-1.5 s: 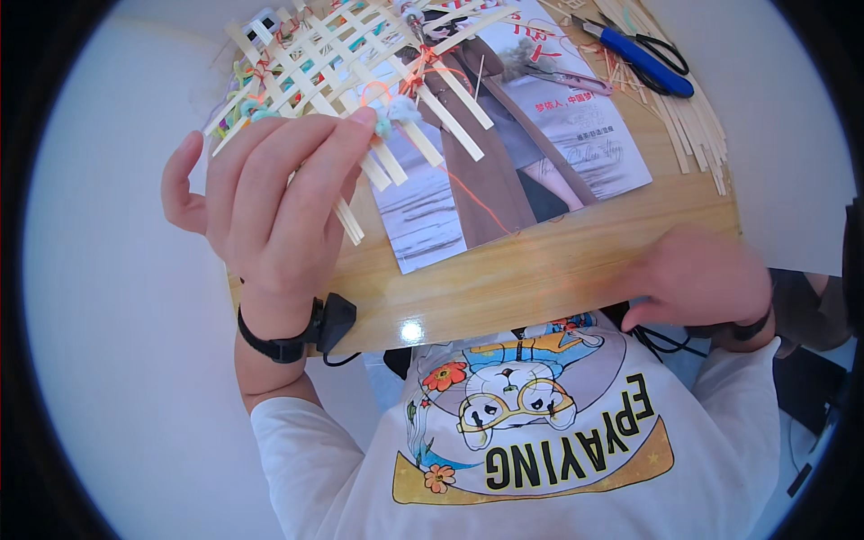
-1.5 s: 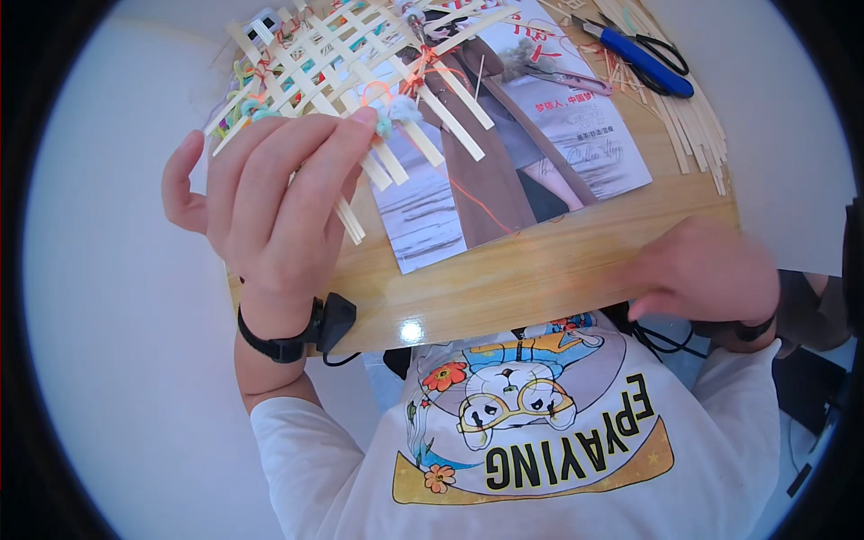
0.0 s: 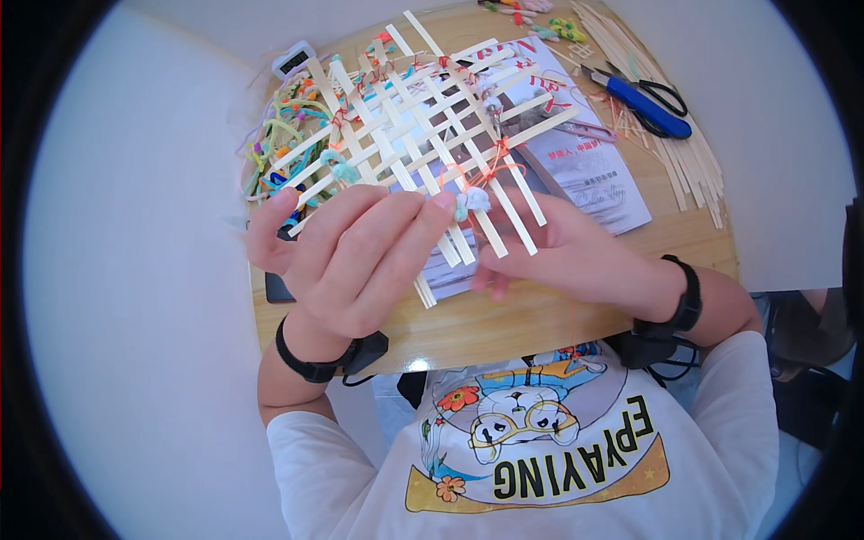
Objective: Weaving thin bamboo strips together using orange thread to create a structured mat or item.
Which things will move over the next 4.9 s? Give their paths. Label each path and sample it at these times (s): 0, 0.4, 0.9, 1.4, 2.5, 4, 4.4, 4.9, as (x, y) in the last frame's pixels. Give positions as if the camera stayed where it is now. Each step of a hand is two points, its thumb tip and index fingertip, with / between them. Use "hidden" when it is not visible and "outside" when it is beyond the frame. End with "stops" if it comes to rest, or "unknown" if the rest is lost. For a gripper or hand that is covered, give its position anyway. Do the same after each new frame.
woven bamboo strip lattice: (412, 135) (399, 131) (392, 138) (433, 148) (440, 150) (441, 153) (438, 146) (437, 143)
orange thread: (481, 182) (476, 281) (474, 164) (501, 198) (508, 203) (497, 197) (521, 192) (527, 191)
left hand: (414, 217)/(436, 203) (400, 195)/(422, 192) (392, 220)/(412, 202) (419, 242)/(440, 232) (429, 239)/(462, 231) (441, 227)/(465, 220) (436, 227)/(461, 218) (429, 229)/(455, 214)
right hand: (483, 253)/(455, 223) (516, 339)/(501, 330) (560, 280)/(540, 247) (553, 189)/(507, 183) (537, 196)/(531, 215) (531, 192)/(532, 179) (565, 174)/(564, 167) (560, 181)/(569, 152)

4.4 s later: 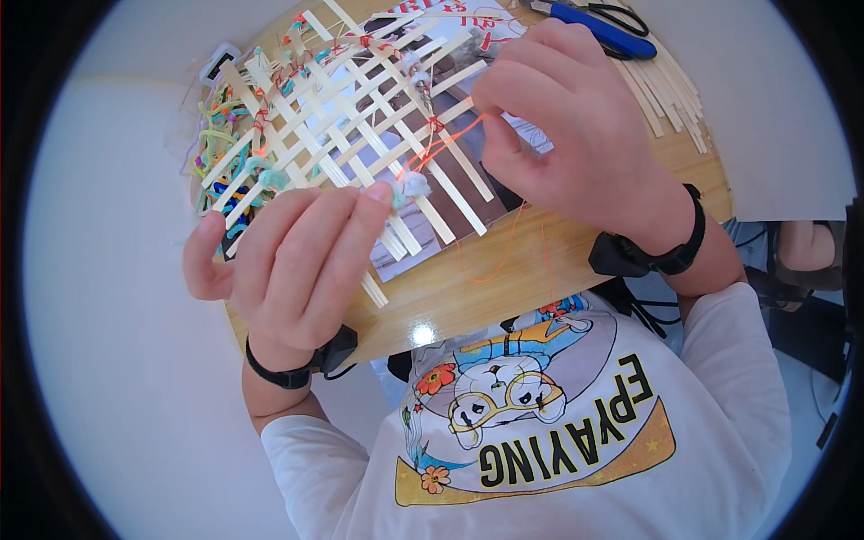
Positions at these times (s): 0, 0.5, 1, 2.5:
woven bamboo strip lattice: (337, 119) (337, 116) (334, 120) (307, 114)
orange thread: (445, 143) (449, 141) (463, 118) (454, 171)
left hand: (359, 203)/(376, 187) (352, 207)/(368, 185) (351, 209)/(365, 187) (325, 201)/(334, 180)
right hand: (496, 113)/(485, 104) (489, 121)/(486, 85) (525, 79)/(534, 70) (466, 191)/(433, 164)

